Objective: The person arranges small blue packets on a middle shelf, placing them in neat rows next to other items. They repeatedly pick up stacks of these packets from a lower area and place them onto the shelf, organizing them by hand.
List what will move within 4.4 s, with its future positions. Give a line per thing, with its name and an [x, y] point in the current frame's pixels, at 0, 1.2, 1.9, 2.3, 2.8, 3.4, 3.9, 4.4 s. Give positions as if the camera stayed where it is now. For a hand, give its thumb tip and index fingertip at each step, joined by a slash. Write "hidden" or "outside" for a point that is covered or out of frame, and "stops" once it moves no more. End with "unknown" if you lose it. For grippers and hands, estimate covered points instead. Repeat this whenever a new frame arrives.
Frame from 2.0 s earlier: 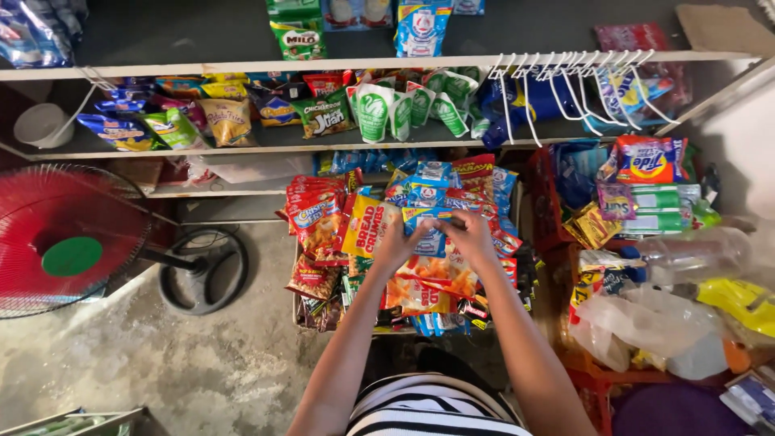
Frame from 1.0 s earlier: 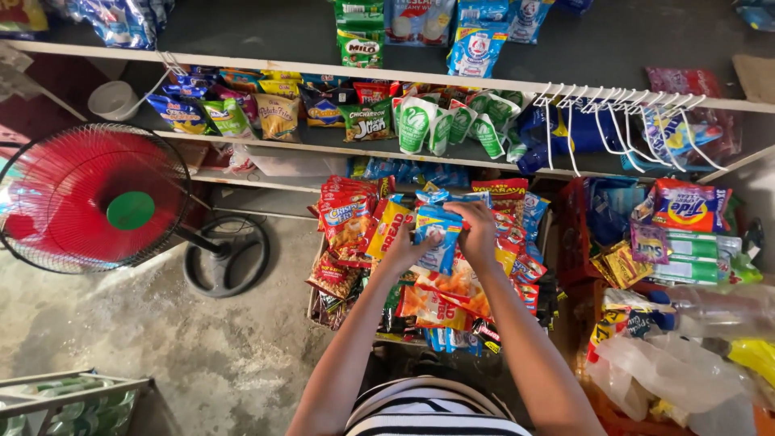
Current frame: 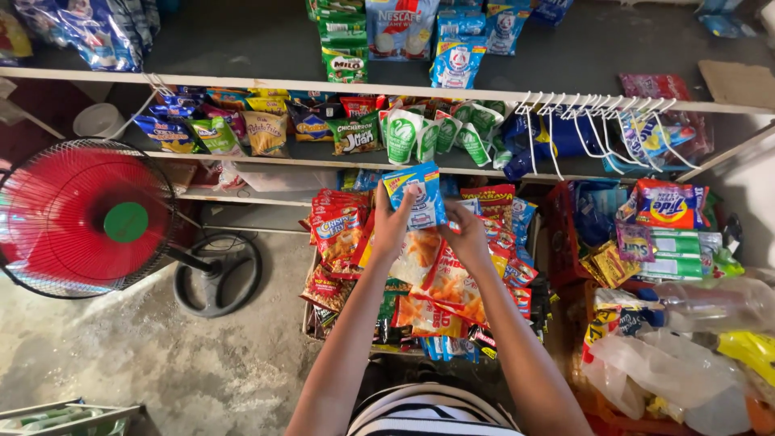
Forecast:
blue Bear Brand milk sachet strip: [415, 199] [421, 230] [412, 213] [406, 214] [407, 213] [398, 221] [409, 223] [403, 226]
left hand: [413, 188]/[401, 179] [416, 218]/[414, 204] [396, 201]/[395, 200] [384, 201]/[393, 198] [384, 197]/[396, 197] [358, 207]/[381, 200] [361, 212]/[379, 202] [354, 215]/[376, 203]
right hand: [438, 229]/[438, 205] [437, 215]/[436, 200] [439, 221]/[437, 196] [434, 222]/[432, 201] [423, 249]/[428, 209] [451, 229]/[451, 219] [476, 231]/[473, 232] [472, 225]/[461, 223]

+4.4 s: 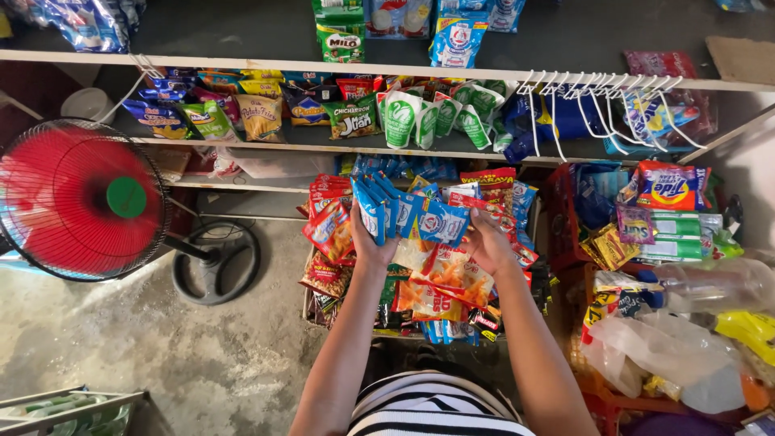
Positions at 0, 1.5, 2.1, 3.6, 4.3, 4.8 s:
blue Bear Brand milk sachet strip: [403, 212] [399, 212] [405, 206] [413, 222] stops
left hand: [354, 202]/[376, 189] [348, 204]/[367, 185] [356, 201]/[378, 186] [395, 210]/[421, 208] [397, 214]/[427, 208] [386, 213]/[417, 204]
right hand: [473, 210]/[463, 208] [441, 243]/[444, 239] [441, 223]/[442, 213] [460, 194]/[448, 193] [443, 204]/[447, 180] [442, 210]/[444, 201]

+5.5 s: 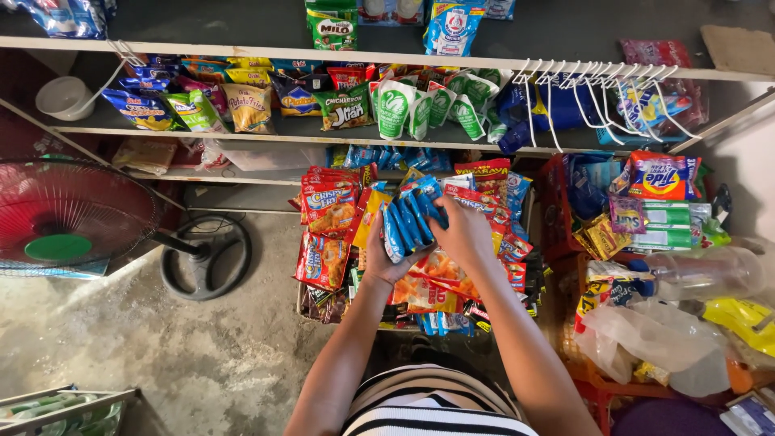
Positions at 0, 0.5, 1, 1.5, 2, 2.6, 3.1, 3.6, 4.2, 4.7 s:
blue Bear Brand milk sachet strip: [412, 218] [420, 219] [436, 220] [508, 122] [551, 13] outside [513, 11] [524, 12] stops
left hand: [376, 211]/[409, 202] [390, 206]/[416, 202] [433, 220]/[422, 201] [502, 138]/[471, 87] [543, 39]/outside [493, 59]/[505, 16] [508, 48]/[501, 5] [503, 78]/[508, 35] [496, 114]/[502, 72] [456, 223]/[454, 192]
right hand: [428, 220]/[437, 203] [420, 220]/[441, 182] [441, 225]/[460, 192] [487, 164]/[549, 83] [518, 67]/outside [497, 18]/outside outside [519, 8]/[524, 8] [504, 102]/[502, 67] [463, 214]/[460, 192]

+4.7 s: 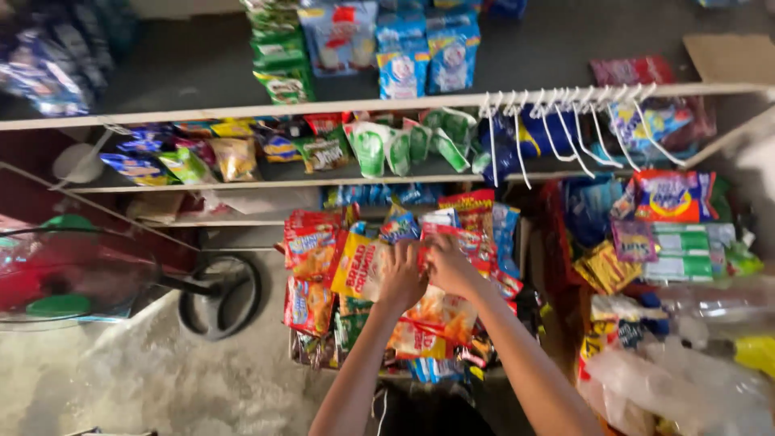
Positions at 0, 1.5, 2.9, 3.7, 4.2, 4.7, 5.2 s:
yellow and red bread crumbs packet: [366, 269] [351, 283] [429, 305] [433, 254] [470, 218] [459, 218] [455, 234]
yellow and red bread crumbs packet: [438, 303] [407, 265] [439, 312] [474, 216] [450, 203] [453, 193] [453, 193]
left hand: [424, 269]/[419, 237] [351, 303]/[335, 290] [427, 310]/[408, 290] [425, 264]/[409, 240] [458, 276]/[448, 235] [456, 291]/[433, 242] [456, 285]/[424, 243]
right hand: [432, 258]/[427, 235] [425, 277]/[433, 273] [474, 345]/[473, 318] [454, 234]/[461, 219] [463, 257]/[475, 231] [450, 270]/[454, 234] [460, 279]/[451, 251]

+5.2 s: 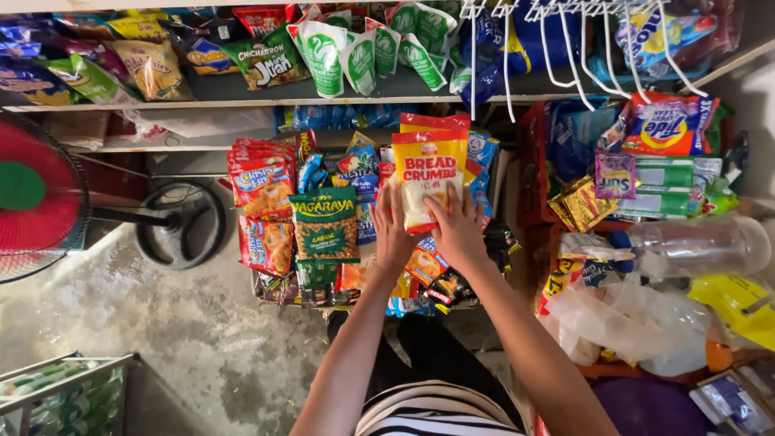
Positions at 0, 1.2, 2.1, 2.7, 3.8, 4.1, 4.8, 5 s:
blue Bear Brand milk sachet strip: [481, 157] [481, 157] [490, 166] [403, 164] [358, 187] [343, 211] [306, 226] [302, 223]
yellow and red bread crumbs packet: [430, 179] [415, 172] [420, 168] [408, 185] stops
left hand: [430, 230]/[396, 185] [423, 219]/[437, 184] [465, 223]/[456, 179] [402, 181]/[401, 171] [305, 216]/[317, 211] [300, 232]/[325, 225] [282, 239]/[300, 238] [273, 243]/[267, 222]
right hand: [434, 225]/[426, 195] [454, 194]/[443, 183] [491, 187]/[491, 180] [455, 188]/[446, 172] [415, 187]/[386, 166] [380, 171]/[354, 143] [316, 229]/[320, 212] [325, 223]/[328, 211]

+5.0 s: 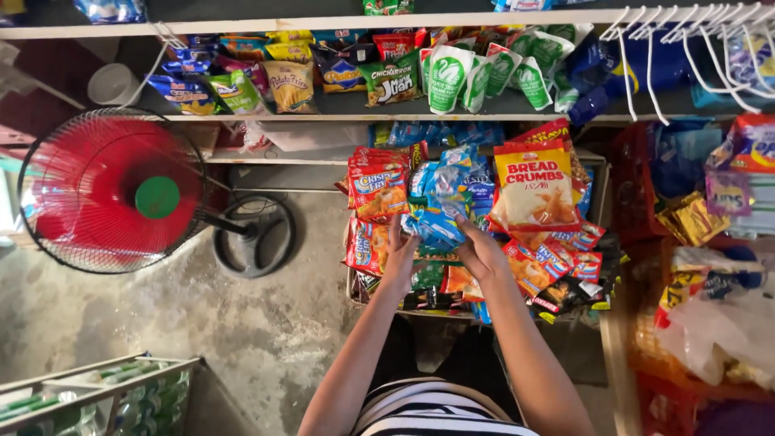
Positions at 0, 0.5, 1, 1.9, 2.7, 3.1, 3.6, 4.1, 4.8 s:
blue Bear Brand milk sachet strip: [437, 218] [432, 219] [437, 216] [441, 224] [445, 216] [443, 220] [453, 215] [450, 227] [430, 214]
left hand: [415, 234]/[403, 216] [427, 247]/[402, 210] [429, 243]/[401, 201] [408, 232]/[408, 214] [441, 219]/[441, 210] [430, 183]/[426, 203] [452, 222]/[442, 197] [452, 251]/[439, 215] [420, 196]/[416, 190]
right hand: [461, 218]/[458, 208] [445, 221]/[443, 218] [449, 222]/[448, 222] [490, 221]/[479, 213] [461, 222]/[459, 205] [464, 210]/[460, 210] [478, 211]/[471, 204] [442, 208]/[448, 202] [446, 253]/[448, 223]

